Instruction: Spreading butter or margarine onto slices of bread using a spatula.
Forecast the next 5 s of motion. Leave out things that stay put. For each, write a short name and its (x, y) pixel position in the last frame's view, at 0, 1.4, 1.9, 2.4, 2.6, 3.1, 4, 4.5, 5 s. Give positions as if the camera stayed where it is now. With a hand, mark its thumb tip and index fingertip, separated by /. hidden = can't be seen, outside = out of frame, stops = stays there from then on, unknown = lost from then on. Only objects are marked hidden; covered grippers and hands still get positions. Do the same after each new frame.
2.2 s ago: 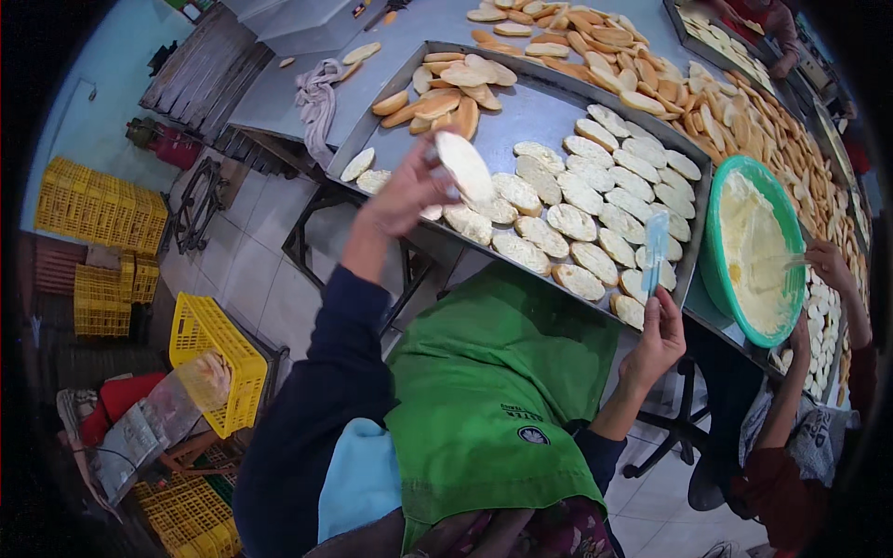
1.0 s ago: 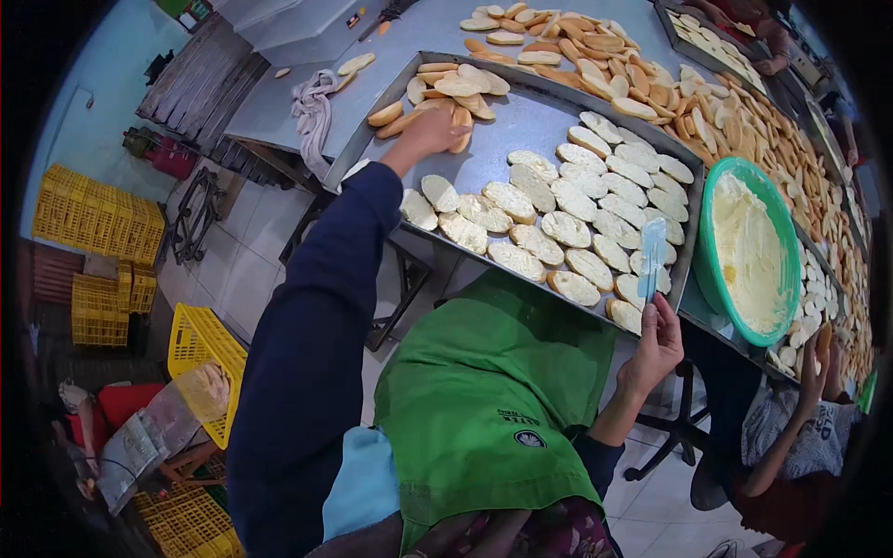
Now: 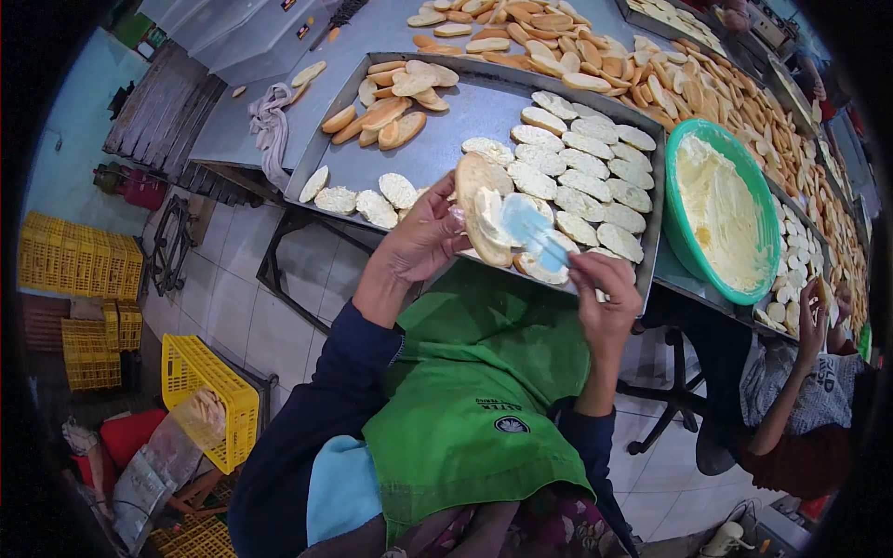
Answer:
light blue spatula: (547, 246) (606, 244) (615, 247) (621, 253) (662, 260) (718, 217) (662, 240) (544, 242) (567, 259)
oval bread slice: (484, 209) (479, 115) (486, 126) (496, 134) stops
oval bread slice: hidden hidden hidden hidden hidden (390, 109) (398, 124) (509, 194) (495, 182)
left hand: (459, 214)/(478, 174) (475, 109)/(485, 97) (449, 123)/(485, 105) (471, 128)/(488, 101) (437, 100)/(435, 91) (390, 137)/(391, 113) (399, 133)/(390, 112) (486, 203)/(496, 172) (485, 193)/(471, 158)
right hand: (572, 274)/(575, 259) (621, 281)/(629, 269) (627, 285)/(636, 275) (631, 290)/(641, 279) (670, 300)/(678, 288) (735, 228)/(739, 230) (677, 266)/(665, 263) (563, 272)/(569, 258) (584, 284)/(594, 271)

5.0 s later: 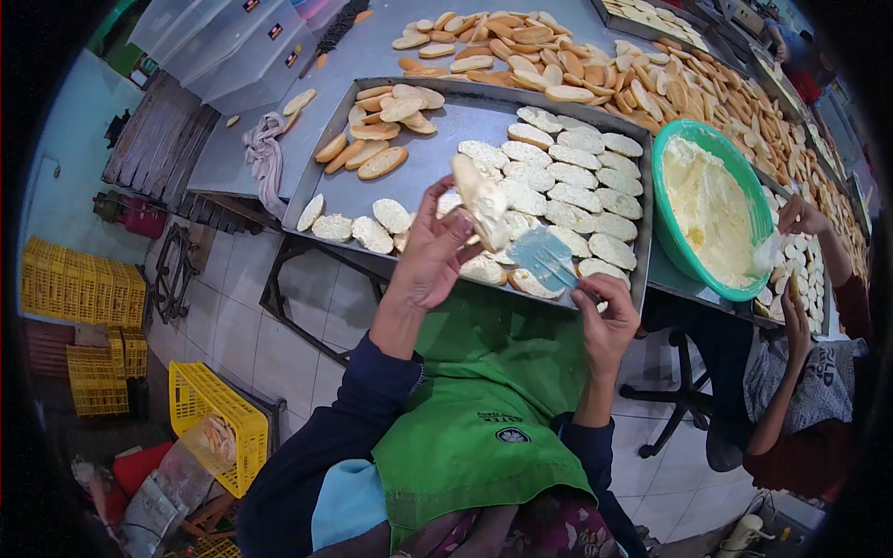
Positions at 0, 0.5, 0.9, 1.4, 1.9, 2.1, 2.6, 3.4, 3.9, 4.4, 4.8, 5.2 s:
light blue spatula: (557, 271) (583, 225) (565, 230) (567, 230) (570, 225) (562, 223) (574, 227) (576, 226) (578, 225) (576, 227) (576, 225) (546, 237)
oval bread slice: (480, 202) (516, 267) (524, 239) (535, 232) (539, 235) (530, 235) (517, 239) (333, 181) (332, 202) (339, 207) stops
left hand: (469, 214)/(455, 180) (491, 294)/(515, 234) (481, 269)/(499, 230) (480, 255)/(500, 234) (483, 250)/(500, 228) (480, 248)/(497, 227) (498, 256)/(513, 233) (329, 162)/(342, 167) (349, 185)/(357, 189) (343, 196)/(343, 198) (383, 167)/(384, 148) (403, 161)/(408, 151)
right hand: (575, 294)/(584, 281) (596, 261)/(604, 250) (588, 265)/(595, 255) (589, 264)/(596, 254) (589, 260)/(598, 250) (581, 257)/(589, 248) (591, 263)/(598, 253) unknown

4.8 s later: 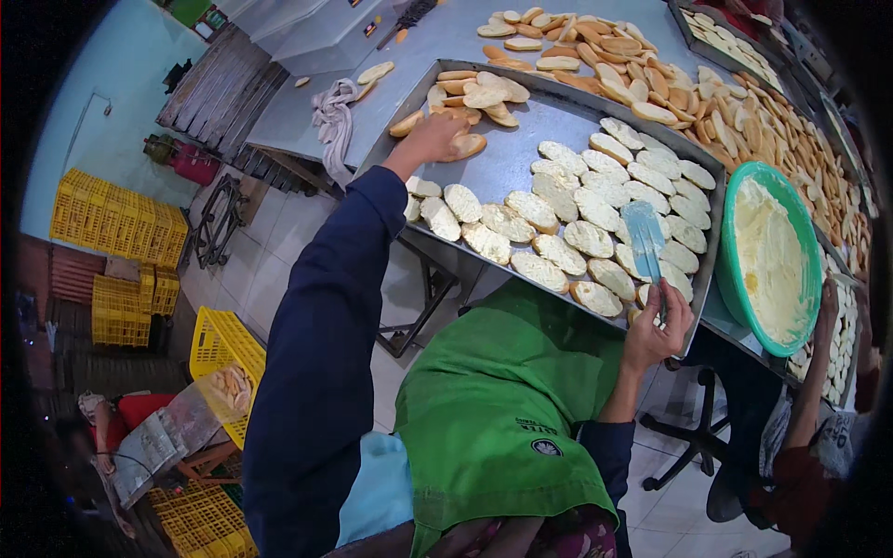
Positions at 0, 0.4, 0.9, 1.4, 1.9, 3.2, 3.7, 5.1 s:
light blue spatula: (646, 251) (618, 258) (592, 272) (607, 287) (624, 253) (686, 270) (692, 268) (605, 269)
oval bread slice: (463, 145) (495, 157) (570, 248) (579, 244) (564, 314) (406, 173) (420, 169) (420, 169)
oval bread slice: hidden hidden hidden hidden hidden hidden (432, 113) (546, 231)
left hand: (458, 154)/(462, 134) (489, 153)/(493, 143) (535, 246)/(549, 213) (545, 235)/(538, 194) (545, 324)/(570, 242) (429, 166)/(401, 129) (445, 142)/(444, 117) (536, 254)/(540, 190)
right hand: (657, 290)/(665, 283) (641, 293)/(646, 279) (613, 301)/(618, 287) (625, 315)/(634, 301) (634, 294)/(641, 279) (674, 305)/(683, 294) (677, 309)/(686, 299) (627, 309)/(636, 291)

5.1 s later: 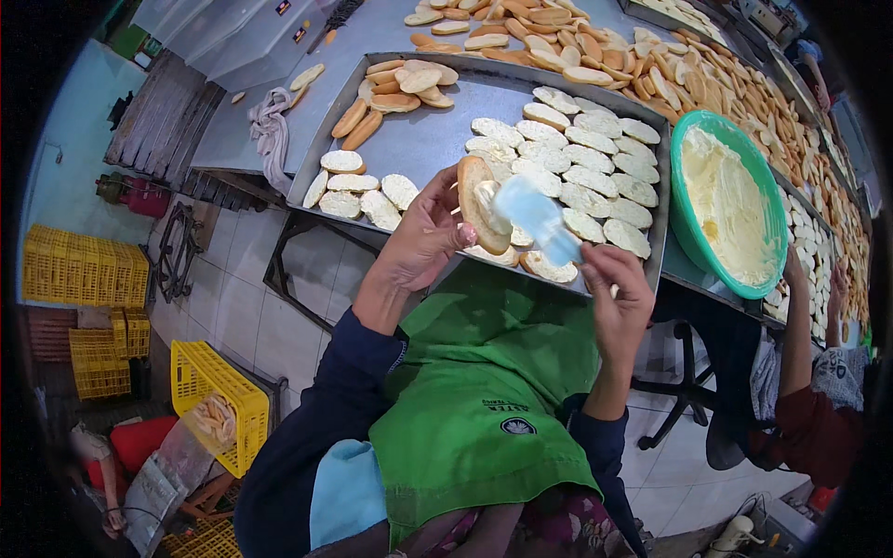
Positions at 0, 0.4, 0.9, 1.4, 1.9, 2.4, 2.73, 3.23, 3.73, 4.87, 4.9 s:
light blue spatula: (551, 233) (540, 236) (568, 272) (554, 253) (558, 255) (600, 242) (602, 239) (607, 238) (617, 246) (731, 200) (723, 198)
oval bread slice: (483, 204) (503, 245) (478, 185) (476, 186) (460, 183) (382, 151) (390, 159) stops
oval bread slice: (361, 130) (361, 130) (361, 130) (361, 130) (361, 130) (361, 130) (368, 125) (377, 119) (384, 114) (441, 152) (466, 154)
left hand: (471, 227)/(472, 164) (482, 242)/(494, 183) (502, 214)/(453, 151) (497, 215)/(442, 148) (485, 202)/(418, 155) (386, 158)/(370, 132) (397, 141)/(391, 130) (398, 136)/(398, 134) (382, 135)/(379, 113) (365, 170)/(374, 150) (378, 172)/(394, 156)
right hand: (581, 270)/(587, 250) (577, 265)/(582, 249) (594, 287)/(585, 282) (575, 281)/(568, 277) (579, 282)/(580, 277) (617, 276)/(613, 268) (619, 275)/(614, 268) (623, 274)/(617, 267) (630, 282)/(625, 276) (734, 219)/(730, 217) (734, 223)/(729, 218)

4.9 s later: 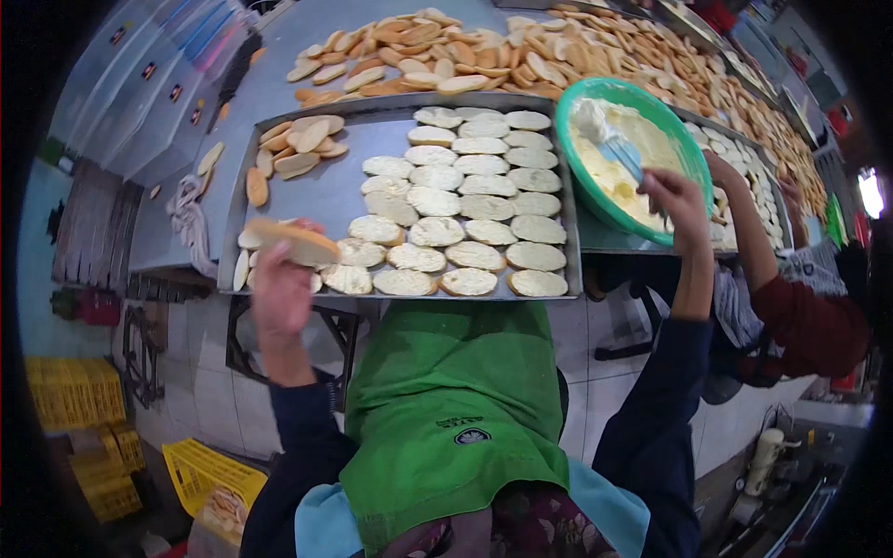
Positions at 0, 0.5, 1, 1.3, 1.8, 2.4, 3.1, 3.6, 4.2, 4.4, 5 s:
light blue spatula: (628, 159) (462, 254) (479, 276) (483, 253) (537, 217) (542, 216) (557, 218) (560, 221) (451, 255) (465, 256) (483, 247)
oval bread slice: (293, 241) (390, 262) (317, 247) (408, 297) (215, 197) (256, 208) (258, 215) stops
oval bread slice: hidden hidden hidden hidden hidden hidden hidden (313, 145) (412, 253) (410, 255) (397, 243)
golden-crusted bread slice: (257, 187) (257, 187) (257, 187) (257, 187) (255, 188) (276, 180) stops
left hand: (281, 245)/(292, 224) (401, 255)/(409, 218) (359, 244)/(344, 199) (429, 291)/(421, 234) (257, 187)/(228, 177) (264, 211)/(243, 196) (287, 190)/(263, 169) (329, 145)/(323, 136) (390, 257)/(403, 232) (389, 249)/(413, 232) (388, 265)/(383, 214)
right hand: (645, 179)/(640, 175) (493, 283)/(492, 261) (522, 287)/(516, 272) (516, 272)/(515, 255) (547, 260)/(554, 241) (549, 259)/(555, 243) (561, 262)/(570, 245) (563, 265)/(568, 250) (481, 281)/(476, 266) (491, 282)/(487, 269) (514, 273)/(514, 258)

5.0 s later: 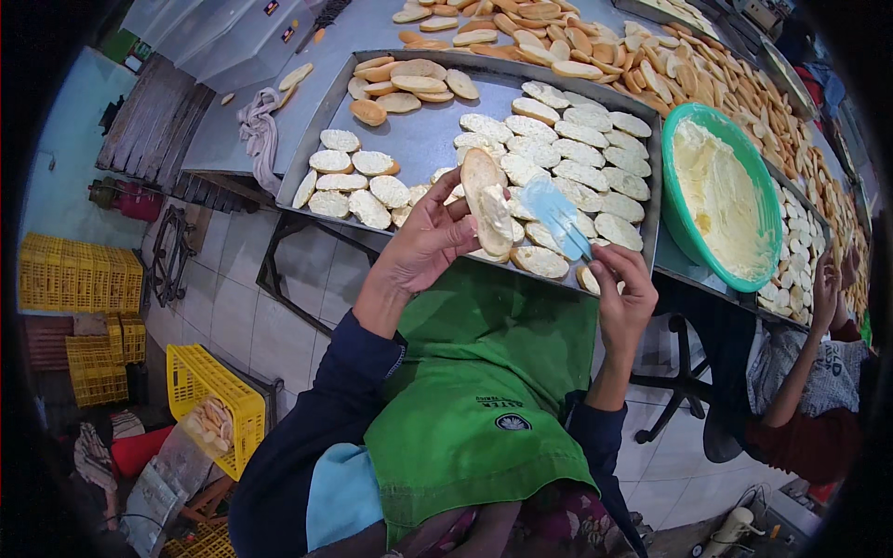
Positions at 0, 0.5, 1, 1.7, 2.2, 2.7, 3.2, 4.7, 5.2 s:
light blue spatula: (567, 232) (543, 237) (544, 307) (590, 254) (610, 248) (616, 243) (615, 239) (638, 216) (551, 228)
oval bread slice: (487, 202) (507, 242) (479, 218) (349, 111) (364, 88) (359, 125) hidden (348, 121) (348, 121)
oval bread slice: hidden hidden hidden (435, 104) (435, 104) (435, 104) (435, 104) (467, 208) (461, 198)
golden-crusted bread slice: (368, 112) (368, 112) (368, 112) (369, 112) (447, 135) stops
left hand: (476, 221)/(477, 170) (482, 244)/(496, 188) (451, 232)/(479, 175) (364, 119)/(334, 95) (367, 90)/(349, 73) (363, 116)/(344, 94) (396, 111)/(389, 92) (444, 203)/(464, 176) (442, 200)/(452, 161)
right hand: (588, 266)/(594, 251) (579, 270)/(584, 255) (577, 311)/(573, 306) (612, 281)/(609, 277) (626, 278)/(622, 273) (629, 276)/(627, 270) (630, 274)/(626, 268) (651, 246)/(648, 230) (578, 267)/(584, 246)

